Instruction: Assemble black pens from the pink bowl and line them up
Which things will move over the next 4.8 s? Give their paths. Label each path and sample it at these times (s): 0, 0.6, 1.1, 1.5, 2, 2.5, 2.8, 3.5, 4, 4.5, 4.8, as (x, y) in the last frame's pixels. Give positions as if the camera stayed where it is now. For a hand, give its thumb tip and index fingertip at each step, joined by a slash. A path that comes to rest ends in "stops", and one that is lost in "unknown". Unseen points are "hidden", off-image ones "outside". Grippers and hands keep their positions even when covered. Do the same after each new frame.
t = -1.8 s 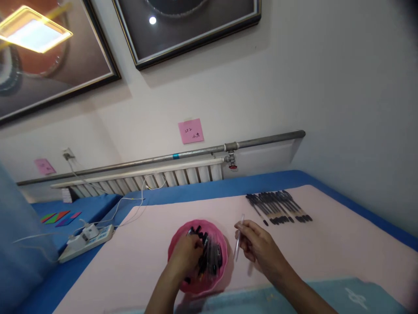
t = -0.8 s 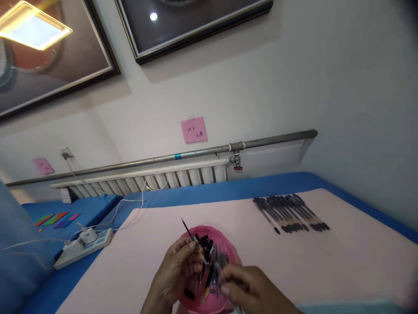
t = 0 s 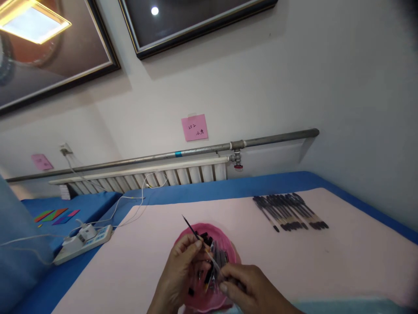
clear pen barrel: (223, 277) (225, 278) (225, 278) (239, 264) (246, 252) (246, 253) (246, 252) (223, 284) (228, 285) (236, 294) (224, 272)
black ink refill: (197, 236) (198, 237) (202, 240) (237, 256) (245, 246) (245, 247) (245, 247) (218, 277) hidden hidden hidden
black rubber pen grip: hidden hidden hidden hidden hidden hidden hidden (202, 248) (212, 254) (223, 262) (212, 250)
left hand: (202, 240)/(202, 243) (204, 241)/(202, 244) (210, 245)/(209, 250) (197, 239)/(200, 238) (186, 273)/(194, 276) (193, 280)/(195, 285) (195, 290)/(198, 297) (202, 247)/(202, 240) (213, 255)/(211, 249) (223, 257)/(219, 259) (211, 244)/(210, 242)
right hand: (224, 286)/(220, 291) (225, 286)/(222, 293) (225, 282)/(224, 290) (231, 253)/(231, 261) (240, 242)/(240, 246) (240, 242)/(237, 244) (241, 242)/(238, 248) (220, 287)/(229, 299) (223, 282)/(224, 279) (226, 272)/(235, 277) (219, 275)/(227, 285)

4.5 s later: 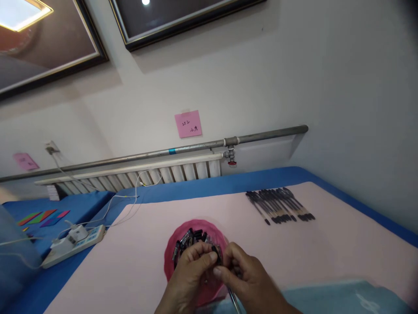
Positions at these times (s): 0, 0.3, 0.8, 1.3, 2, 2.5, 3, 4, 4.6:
clear pen barrel: (228, 286) (217, 266) (223, 259) (239, 237) (241, 238) (240, 239) (239, 239) (226, 256) (222, 267)
black rubber pen grip: (216, 256) (205, 245) (207, 243) (235, 219) (240, 219) (238, 221) (237, 221) (211, 254) (206, 258)
left hand: (216, 251)/(213, 254) (205, 240)/(204, 238) (208, 242)/(211, 238) (188, 258)/(196, 259) (200, 275)/(203, 276) (202, 275)/(202, 274) (197, 276)/(199, 276) (198, 252)/(196, 251) (197, 253)/(197, 246)
right hand: (219, 266)/(228, 270) (212, 269)/(220, 279) (217, 258)/(224, 271) (233, 236)/(229, 239) (234, 236)/(234, 243) (233, 237)/(234, 246) (233, 238)/(233, 246) (224, 258)/(214, 255) (216, 270)/(210, 278)

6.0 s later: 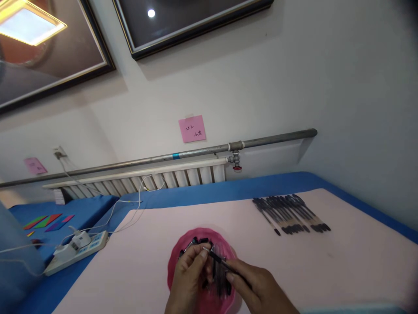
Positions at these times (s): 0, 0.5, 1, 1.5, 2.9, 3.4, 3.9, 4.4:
clear pen barrel: (230, 268) (226, 275) (225, 276) (222, 275) (223, 274) (242, 245) (247, 242) (246, 245)
black rubber pen grip: (215, 256) (212, 262) (212, 261) (209, 262) (208, 260) (230, 227) stops
silver pen tip cone: (207, 250) (206, 254) hidden hidden (202, 253) (223, 219) (227, 216) (225, 218)
left hand: (206, 246)/(209, 247) (204, 246)/(205, 259) (201, 245)/(207, 252) (204, 247)/(205, 252) (202, 246)/(204, 249) (207, 259)/(213, 254) (202, 280)/(209, 265) (219, 290)/(223, 286)
right hand: (226, 271)/(218, 274) (222, 279)/(220, 292) (223, 274)/(219, 291) (222, 275)/(230, 297) (225, 280)/(228, 290) (242, 245)/(244, 254) (247, 240)/(246, 247) (245, 242)/(246, 250)

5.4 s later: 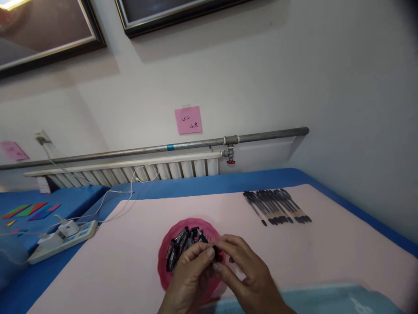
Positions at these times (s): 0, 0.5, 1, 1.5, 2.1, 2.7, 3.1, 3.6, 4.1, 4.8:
clear pen barrel: (218, 256) (190, 240) (195, 241) (199, 242) (198, 244) (200, 245) (201, 247) (200, 247) (227, 217) (222, 216)
black rubber pen grip: (190, 224) (173, 228) (177, 230) (180, 234) (180, 235) (182, 235) (182, 235) (182, 233) (218, 198) (213, 201)
silver pen tip cone: (183, 217) (165, 222) (170, 226) (172, 232) (173, 232) (176, 231) (177, 232) (177, 228) (214, 192) (209, 194)
black pen end plug: (216, 252) (222, 249) (218, 250) (220, 248) (220, 252) (221, 257) (222, 261) hidden hidden hidden
left hand: (214, 249)/(216, 250) (190, 234)/(185, 230) (196, 237)/(189, 235) (199, 239)/(193, 239) (201, 241)/(193, 240) (202, 249)/(191, 244) (201, 248)/(193, 243) (201, 249)/(194, 246) (173, 234)/(176, 235) (170, 246)/(171, 243)
right hand: (220, 262)/(212, 246) (224, 249)/(215, 247) (220, 254)/(210, 247) (224, 254)/(214, 247) (221, 257)/(220, 263) (219, 259)/(220, 269) (217, 266)/(220, 268) (216, 265)/(217, 275) (234, 229)/(231, 235) (230, 233)/(228, 240)

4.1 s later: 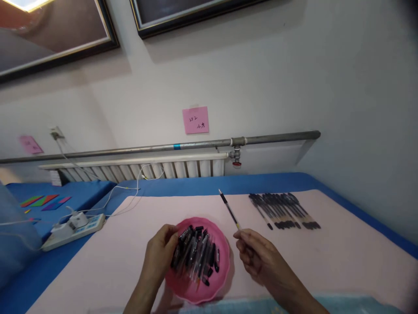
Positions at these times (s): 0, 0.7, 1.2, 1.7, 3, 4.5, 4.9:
clear pen barrel: (233, 217) (228, 217) (206, 244) (206, 246) (255, 216) (260, 212) (260, 212)
black rubber pen grip: (224, 199) (219, 201) (192, 231) (192, 233) hidden hidden hidden
silver pen tip cone: (220, 192) (215, 194) (186, 225) hidden hidden hidden hidden
clear pen cap with black clip: hidden hidden (173, 220) (183, 224) (246, 204) (250, 201) (250, 201)
left hand: (179, 231)/(181, 232) (175, 243)/(176, 241) (176, 223)/(174, 224) (186, 226)/(184, 228) (200, 234)/(200, 231) (177, 243)/(183, 246) (180, 242)/(183, 246)
right hand: (240, 230)/(236, 236) (236, 234)/(233, 240) (218, 257)/(220, 275) (219, 257)/(225, 278) (264, 225)/(266, 229) (247, 236)/(245, 243) (248, 238)/(245, 246)

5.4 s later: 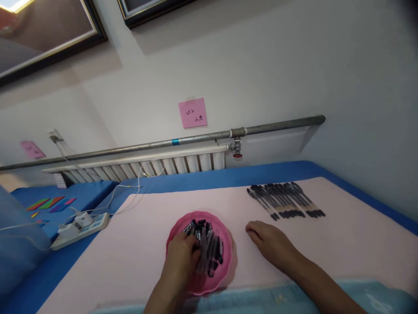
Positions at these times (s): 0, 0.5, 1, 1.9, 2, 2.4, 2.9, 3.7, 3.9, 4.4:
clear pen barrel: hidden hidden hidden hidden hidden hidden (223, 239) (236, 250) (230, 270) (220, 264)
black ink refill: hidden hidden hidden hidden hidden hidden (217, 261) (197, 227) (187, 225) (190, 224)
left hand: (194, 250)/(200, 250) (204, 241)/(205, 241) (204, 243)/(206, 247) (214, 248)/(213, 253) (214, 251)/(212, 254) (214, 253)/(214, 258) (223, 248)/(219, 255) (201, 226)/(202, 226) (190, 223)/(188, 219) (190, 224)/(187, 217)
right hand: (251, 229)/(248, 236) (252, 230)/(249, 237) (251, 230)/(249, 237) (246, 230)/(242, 236) (247, 231)/(242, 236) (247, 232)/(242, 237) (228, 241)/(228, 250) (228, 236)/(234, 251) (221, 257)/(225, 269) (218, 271)/(220, 280)

